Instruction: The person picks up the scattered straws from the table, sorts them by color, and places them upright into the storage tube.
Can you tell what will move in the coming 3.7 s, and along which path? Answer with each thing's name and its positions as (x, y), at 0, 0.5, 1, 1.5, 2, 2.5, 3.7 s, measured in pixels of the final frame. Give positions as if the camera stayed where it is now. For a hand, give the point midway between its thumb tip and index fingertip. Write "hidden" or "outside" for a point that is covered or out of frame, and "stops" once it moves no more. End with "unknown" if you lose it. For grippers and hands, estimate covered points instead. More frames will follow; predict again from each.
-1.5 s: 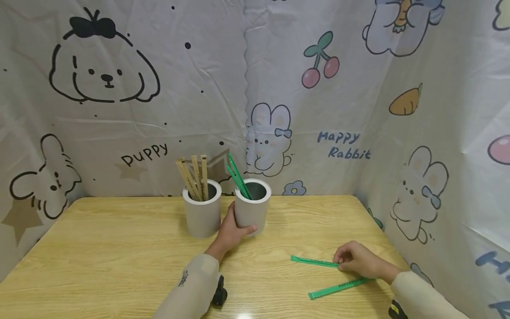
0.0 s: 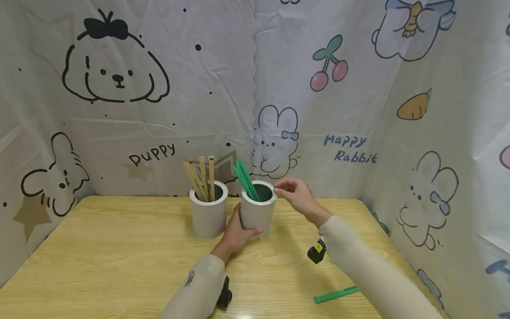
green wrapped straw: (345, 292) (345, 292) (345, 292) (347, 290) (324, 220) (273, 154) (257, 178)
right hand: (274, 189) (315, 235) (346, 273) (350, 282) (319, 216) (273, 159) (269, 183)

